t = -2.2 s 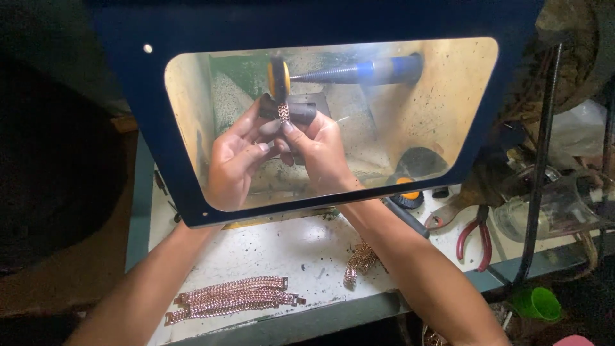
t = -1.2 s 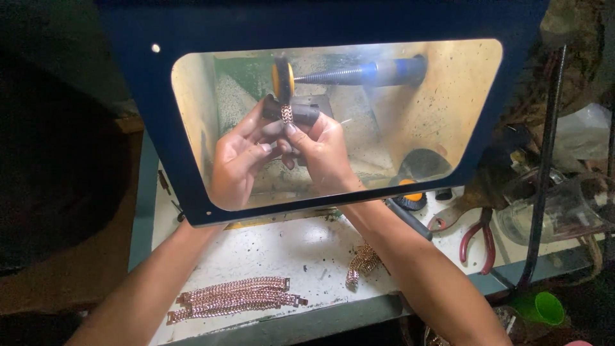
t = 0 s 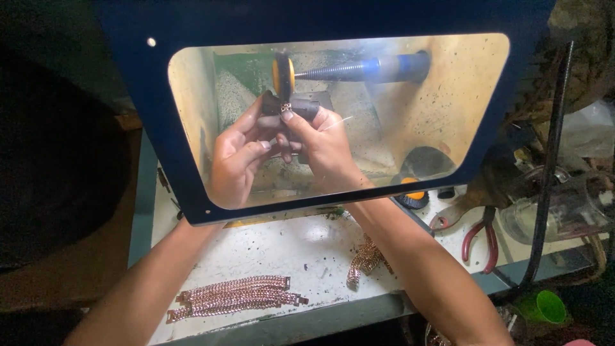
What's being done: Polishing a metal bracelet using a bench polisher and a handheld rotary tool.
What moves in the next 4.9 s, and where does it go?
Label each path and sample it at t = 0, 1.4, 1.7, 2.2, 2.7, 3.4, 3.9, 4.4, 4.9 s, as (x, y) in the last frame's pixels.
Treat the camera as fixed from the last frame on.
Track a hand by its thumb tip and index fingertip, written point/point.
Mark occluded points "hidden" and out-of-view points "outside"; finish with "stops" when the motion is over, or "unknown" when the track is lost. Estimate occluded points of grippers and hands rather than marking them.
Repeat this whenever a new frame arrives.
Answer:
rose-gold chain bracelet: (286, 109) (287, 108) (277, 125) (291, 143) (292, 149) (289, 121) (290, 108) stops
black cylindrical support tube: (293, 108) (294, 110) (288, 126) (318, 117) (306, 122) (300, 116) (296, 106) stops
left hand: (272, 143)/(269, 92) (267, 148)/(268, 97) (279, 141)/(271, 106) (291, 156)/(287, 120) (292, 158)/(289, 124) (270, 121)/(269, 109) (274, 126)/(277, 94) (270, 132)/(272, 94) (274, 135)/(273, 94)
right hand: (283, 113)/(276, 113) (285, 111)/(276, 117) (269, 143)/(264, 138) (299, 123)/(297, 114) (292, 142)/(288, 126) (280, 133)/(278, 128) (286, 109)/(287, 123) (283, 110)/(284, 123) (286, 109)/(282, 117)

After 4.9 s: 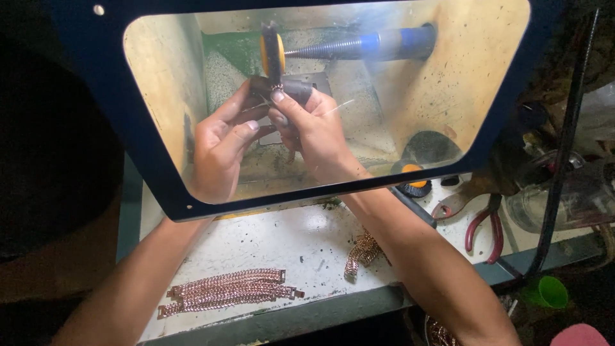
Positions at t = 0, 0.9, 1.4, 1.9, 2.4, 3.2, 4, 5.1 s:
rose-gold chain bracelet: (278, 90) (279, 104) (280, 96) (279, 95) (276, 97) (275, 96) stops
black cylindrical support tube: (283, 89) (288, 103) (288, 97) (283, 91) (282, 92) (279, 93) stops
left hand: (263, 120)/(260, 75) (244, 131)/(254, 89) (260, 130)/(264, 87) (262, 124)/(262, 75) (259, 125)/(261, 75) (256, 130)/(256, 76) (253, 129)/(251, 76) (247, 128)/(246, 75)
right hand: (275, 92)/(272, 101) (277, 109)/(266, 102) (278, 101)/(266, 93) (274, 101)/(267, 100) (271, 100)/(261, 102) (268, 99)/(256, 107) (268, 104)/(253, 106) (264, 99)/(257, 103)

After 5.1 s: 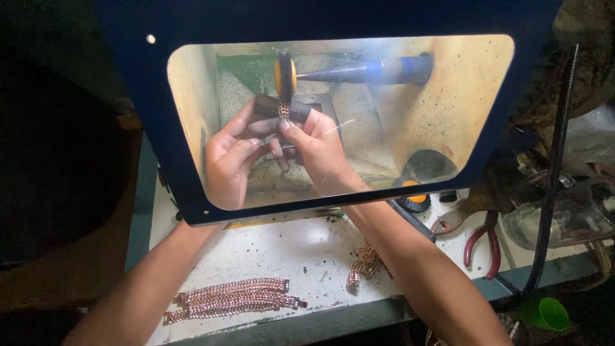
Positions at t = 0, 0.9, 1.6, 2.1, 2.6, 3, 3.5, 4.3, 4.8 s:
rose-gold chain bracelet: (283, 113) (286, 113) (282, 111) (277, 118) (278, 135) (276, 136) (289, 148) (291, 114) (299, 107)
black cylindrical support tube: (286, 109) (287, 107) (283, 109) (280, 118) (290, 137) (315, 129) (308, 131) (313, 110) (301, 111)
left hand: (260, 142)/(260, 95) (260, 144)/(262, 95) (261, 146)/(260, 98) (254, 139)/(250, 102) (288, 142)/(275, 124) (288, 145)/(276, 121) (291, 153)/(285, 134) (283, 119)/(276, 107) (275, 109)/(270, 98)
right hand: (276, 117)/(270, 120) (277, 113)/(271, 117) (278, 109)/(273, 123) (269, 129)/(258, 131) (268, 168)/(267, 155) (296, 142)/(300, 136) (292, 150)/(286, 135) (299, 111)/(307, 125) (309, 103)/(326, 121)

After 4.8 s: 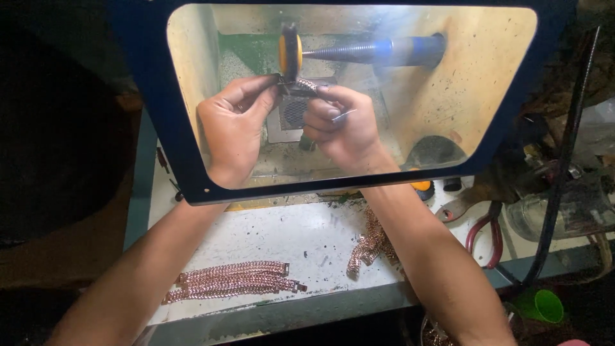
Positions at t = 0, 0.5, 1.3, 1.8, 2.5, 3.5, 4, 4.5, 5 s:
rose-gold chain bracelet: (305, 85) (298, 84) (286, 98) (297, 86) (281, 88) (283, 91) (273, 82) (278, 102) (294, 93)
black cylindrical support tube: (307, 88) (298, 90) (313, 93) (299, 90) (308, 91) (317, 93) (304, 88) (316, 93) (326, 91)
left hand: (280, 86)/(275, 74) (269, 85)/(264, 75) (287, 101)/(275, 78) (278, 91)/(269, 81) (268, 96)/(257, 75) (284, 98)/(263, 61) (271, 87)/(254, 63) (285, 108)/(273, 71) (284, 99)/(276, 77)
right hand: (315, 80)/(332, 100) (304, 88)/(324, 112) (299, 98)/(294, 102) (312, 81)/(311, 97) (298, 95)/(295, 100) (310, 98)/(311, 104) (307, 85)/(307, 97) (306, 98)/(310, 106) (315, 100)/(319, 100)

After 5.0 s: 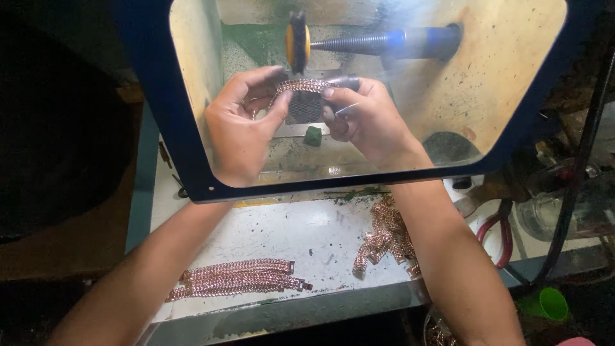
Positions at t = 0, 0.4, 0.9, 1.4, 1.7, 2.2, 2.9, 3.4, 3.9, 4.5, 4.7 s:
rose-gold chain bracelet: (301, 86) (290, 78) (278, 77) (290, 102) (295, 108) (298, 118) (305, 101) (305, 75) (309, 79) (303, 110) (298, 131)
black cylindrical support tube: (333, 85) (320, 82) (305, 85) (312, 87) (321, 89) (312, 91) (319, 92) (325, 78) (319, 85) (321, 99) (324, 116)
left hand: (290, 92)/(282, 69) (281, 86)/(271, 62) (263, 89)/(261, 70) (290, 124)/(274, 80) (275, 110)/(278, 87) (288, 94)/(289, 78) (291, 87)/(283, 77) (285, 75)/(277, 65) (271, 76)/(269, 61) (263, 97)/(269, 79) (261, 126)/(272, 109)
right hand: (322, 93)/(326, 94) (319, 78)/(300, 83) (301, 81)/(309, 90) (300, 85)/(292, 87) (307, 80)/(302, 91) (287, 98)/(290, 111) (294, 112)/(295, 108) (312, 72)/(329, 92) (335, 74)/(336, 93) (312, 118)/(302, 116) (318, 136)/(307, 127)

